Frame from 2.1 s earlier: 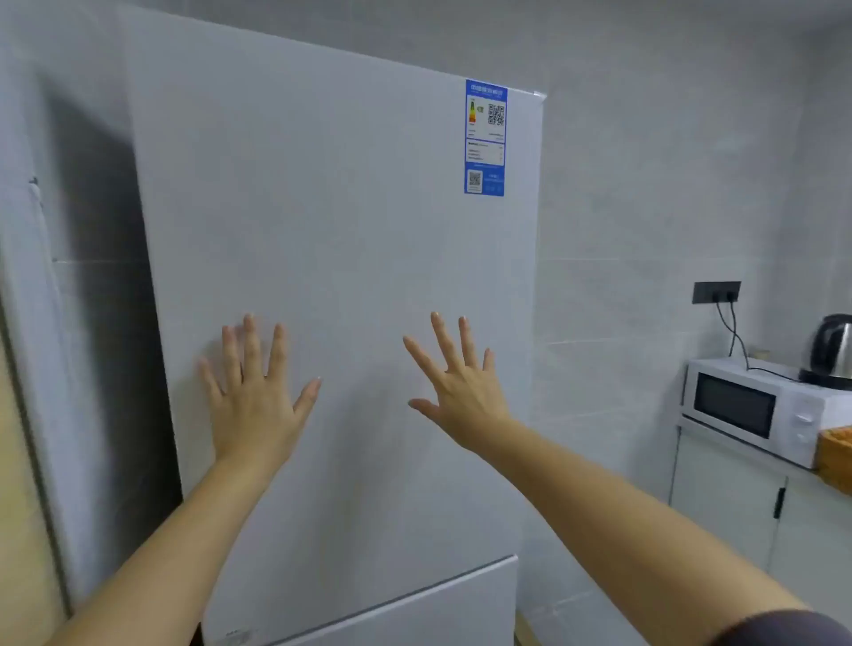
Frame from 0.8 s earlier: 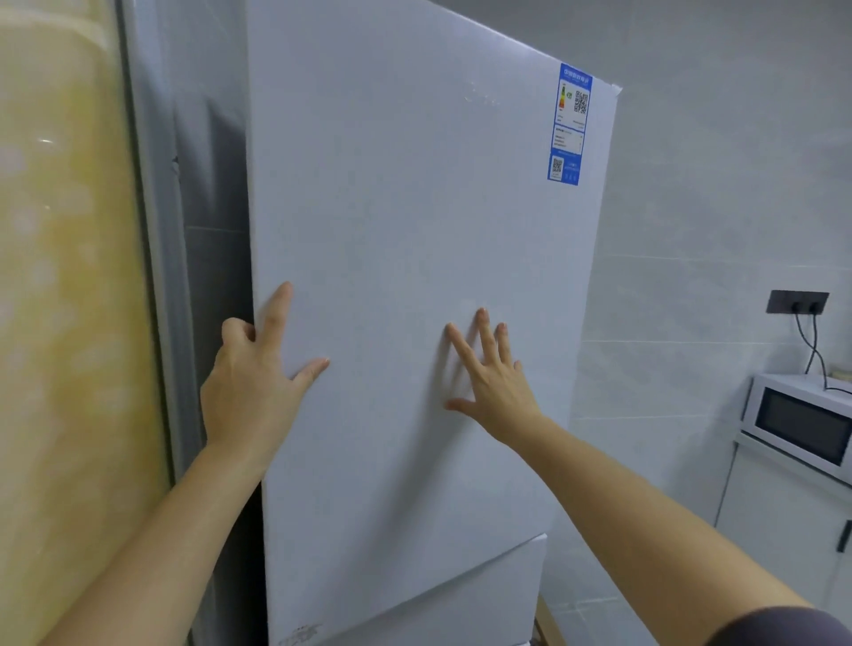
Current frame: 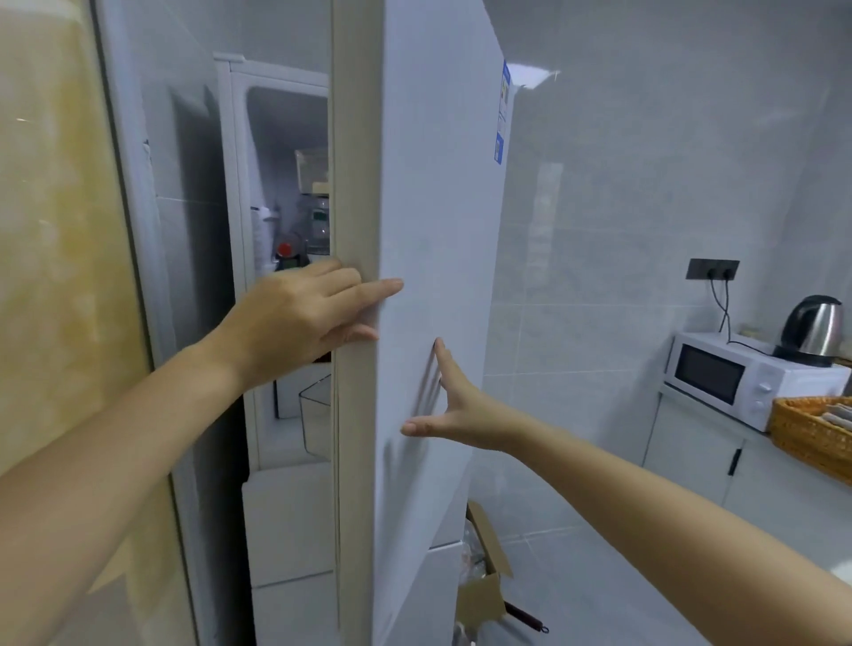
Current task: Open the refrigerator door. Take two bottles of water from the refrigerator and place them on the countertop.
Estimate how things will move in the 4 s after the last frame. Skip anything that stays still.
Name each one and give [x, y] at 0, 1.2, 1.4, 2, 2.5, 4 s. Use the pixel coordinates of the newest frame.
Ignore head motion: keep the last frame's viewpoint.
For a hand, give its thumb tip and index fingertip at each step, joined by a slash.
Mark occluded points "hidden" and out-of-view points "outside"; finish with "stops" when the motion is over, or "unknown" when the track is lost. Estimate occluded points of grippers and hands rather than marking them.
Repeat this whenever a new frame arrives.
white refrigerator door: [419, 313] [535, 335] [558, 323] [572, 291] [558, 278] [541, 288]
left hand: [377, 323]/[390, 272] [672, 347]/[702, 288] [673, 347]/[744, 268] [741, 342]/[802, 278] [718, 355]/[769, 302] [690, 402]/[656, 405]
right hand: [397, 428]/[439, 341] [629, 453]/[617, 427] [681, 446]/[662, 422] [754, 410]/[720, 406] [765, 392]/[735, 391] [762, 383]/[739, 381]

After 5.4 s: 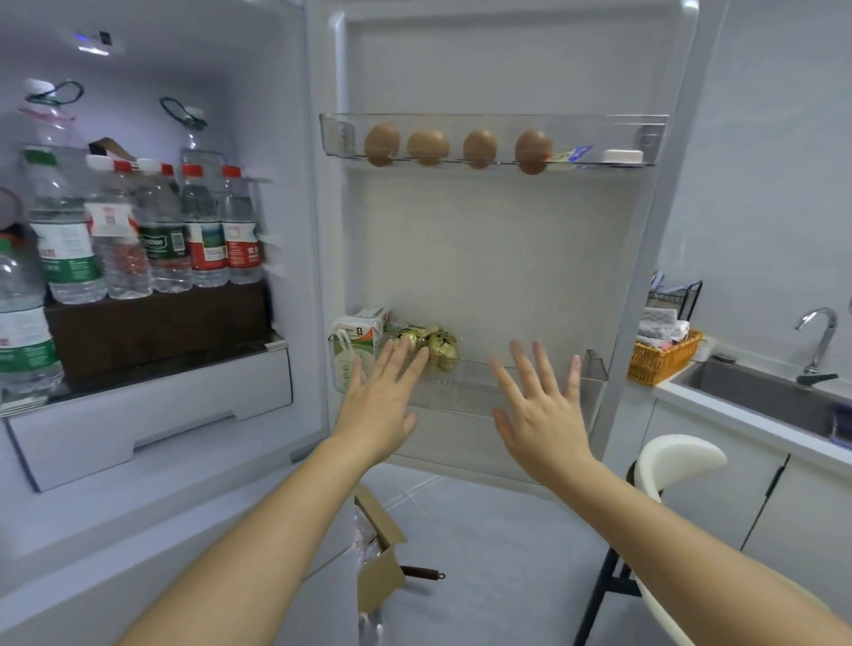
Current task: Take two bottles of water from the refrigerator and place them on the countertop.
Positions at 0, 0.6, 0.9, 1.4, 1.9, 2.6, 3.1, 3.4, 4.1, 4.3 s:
red-capped water bottle: [7, 216] [7, 216] [7, 216] [7, 216] outside [8, 200] outside outside [147, 299] [170, 306]
left hand: [416, 403]/[422, 340] [219, 399]/[201, 338] [147, 400]/[132, 337] [53, 299]/[39, 249] outside outside outside outside [115, 285]/[129, 260] [150, 285]/[165, 265]
right hand: [498, 404]/[498, 357] [317, 376]/[301, 335] [246, 369]/[228, 328] [158, 330]/[143, 292] [191, 334]/[142, 292] [205, 329]/[143, 300] [205, 342]/[145, 299] [180, 342]/[144, 297] [154, 343]/[162, 310] [179, 350]/[192, 322]

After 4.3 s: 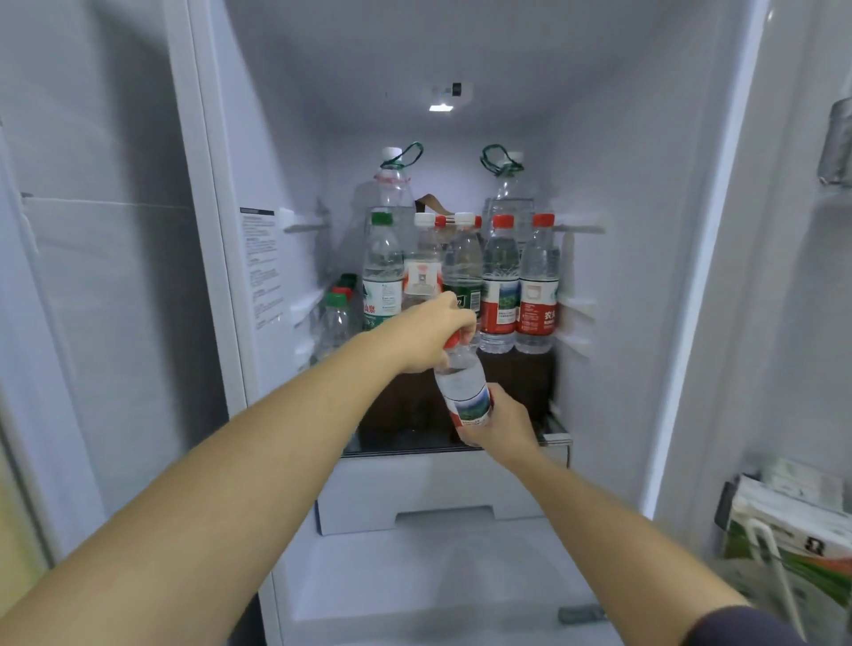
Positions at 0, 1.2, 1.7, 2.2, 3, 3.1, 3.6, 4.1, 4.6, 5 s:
red-capped water bottle: [463, 389] [482, 375] [483, 379] [485, 459] [487, 511] [487, 509] [486, 504] [493, 504] [573, 570] outside
green-capped water bottle: [334, 333] [341, 375] [345, 376] [415, 480] [413, 503] [413, 500] [413, 495] [413, 495] [459, 513] [568, 613]
left hand: [448, 360]/[467, 339] [344, 324]/[345, 305] [348, 301]/[339, 290] [417, 409]/[418, 381] [422, 459]/[416, 439] [420, 467]/[412, 453] [435, 535]/[410, 504] [438, 541]/[416, 508] [482, 573]/[464, 524] outside/[567, 632]
right hand: [456, 430]/[472, 397] [464, 422]/[483, 397] [462, 426]/[485, 401] [465, 515]/[482, 482] [466, 563]/[481, 525] [465, 560]/[481, 523] [462, 556]/[478, 517] [465, 546]/[482, 518] [529, 601]/[552, 572] outside

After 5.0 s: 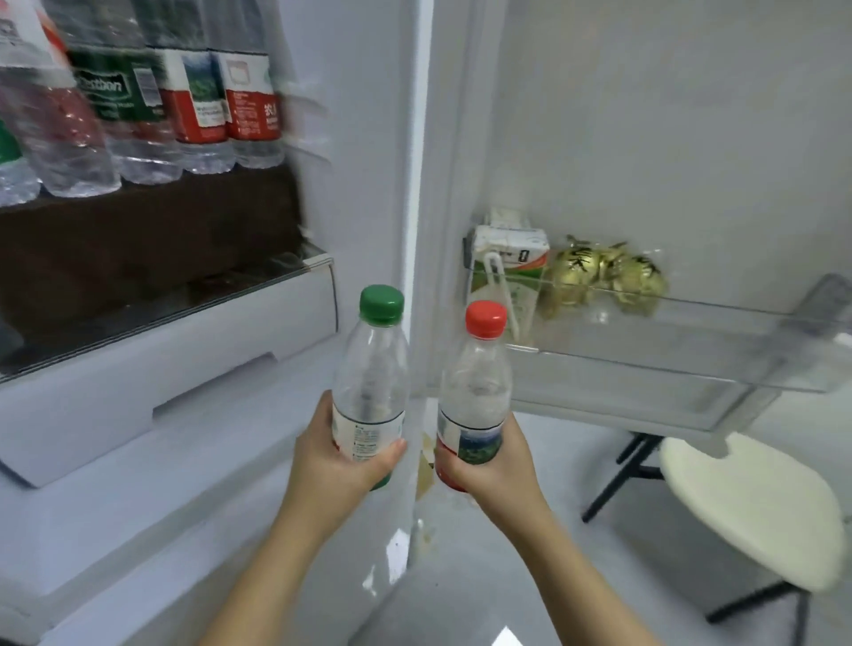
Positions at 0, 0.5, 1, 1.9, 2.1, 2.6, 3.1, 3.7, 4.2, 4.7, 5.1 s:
red-capped water bottle: [474, 400] outside outside hidden hidden hidden hidden hidden hidden hidden hidden
green-capped water bottle: [370, 389] [843, 636] outside hidden hidden hidden hidden hidden hidden hidden hidden
left hand: [404, 443]/[371, 405] outside/[726, 580] outside unknown
right hand: [435, 451]/[458, 421] outside outside unknown

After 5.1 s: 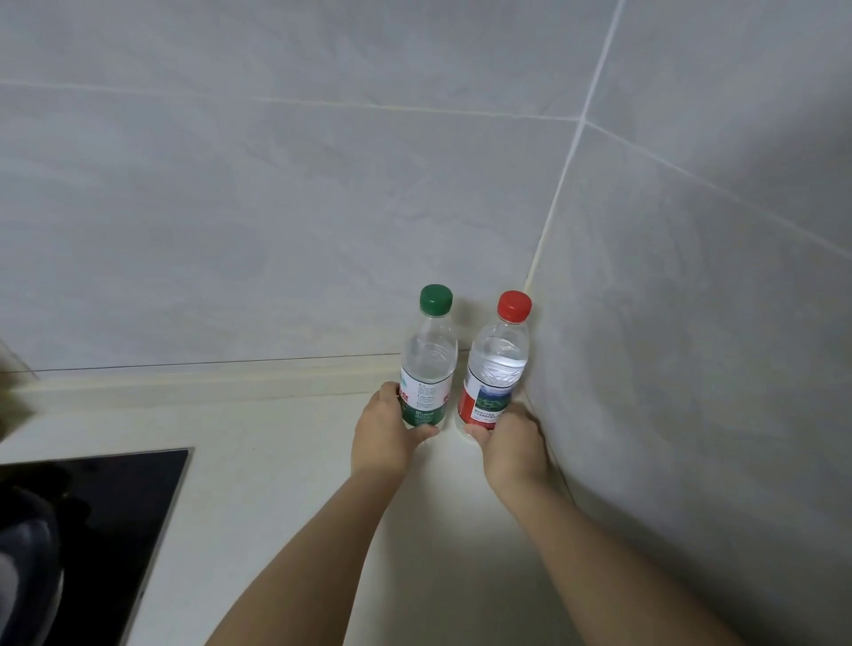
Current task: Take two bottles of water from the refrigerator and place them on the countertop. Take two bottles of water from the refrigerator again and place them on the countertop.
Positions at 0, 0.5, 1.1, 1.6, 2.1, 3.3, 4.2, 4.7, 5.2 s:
red-capped water bottle: [494, 368] [494, 348] [494, 345] [494, 347] [493, 351] hidden hidden hidden hidden
green-capped water bottle: [429, 361] [444, 344] [443, 344] [442, 346] [439, 352] hidden hidden hidden hidden
left hand: [435, 425]/[407, 395] [448, 408]/[423, 386] [444, 404]/[420, 384] [445, 409]/[424, 379] [388, 486]/[350, 411] unknown
right hand: [466, 424]/[494, 414] [492, 410]/[506, 412] [483, 396]/[502, 396] [481, 400]/[501, 403] [462, 460]/[492, 424] unknown

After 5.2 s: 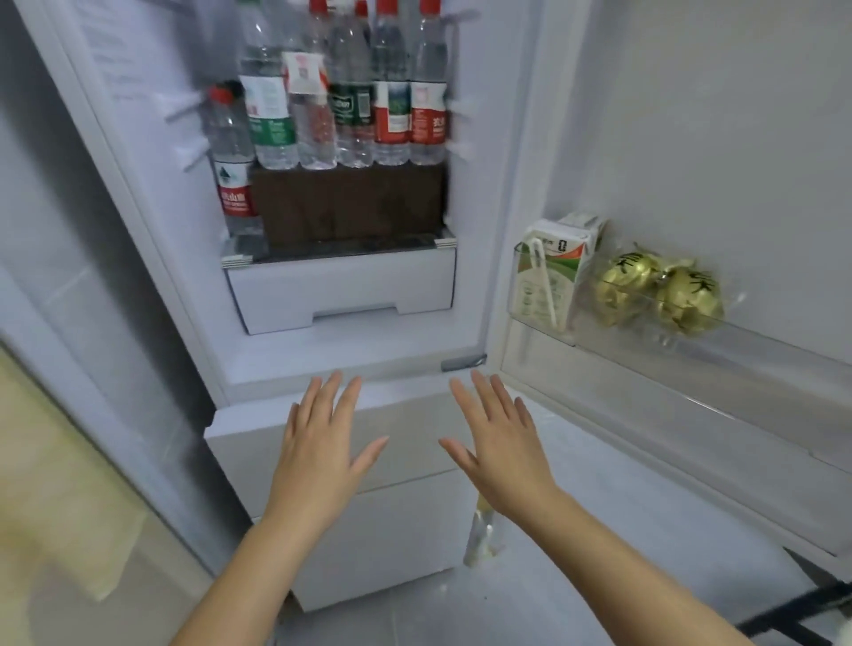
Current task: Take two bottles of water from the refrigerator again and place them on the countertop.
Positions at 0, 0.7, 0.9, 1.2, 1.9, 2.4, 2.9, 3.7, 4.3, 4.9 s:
red-capped water bottle: [233, 166] [233, 166] [233, 166] [233, 166] [240, 183] [232, 176] [264, 184] [358, 196] [365, 199] [370, 203]
green-capped water bottle: hidden [220, 68] [220, 68] [220, 68] [220, 68] [220, 68] [220, 68] [220, 68] [220, 68] [224, 111]
left hand: [384, 432]/[353, 373] [288, 233]/[260, 194] [273, 204]/[247, 163] [245, 161]/[231, 114] [222, 108]/[222, 91] [221, 123]/[209, 103] [253, 102]/[251, 94] [269, 129]/[269, 129] [227, 139]/[228, 123] [230, 125]/[234, 95]
right hand: [443, 432]/[457, 372] [343, 236]/[348, 192] [338, 212]/[338, 169] [351, 228]/[345, 178] [354, 238]/[347, 183] [343, 226]/[340, 171] [334, 209]/[342, 170] [332, 215]/[344, 184] [337, 219]/[349, 190] [346, 225]/[351, 195]

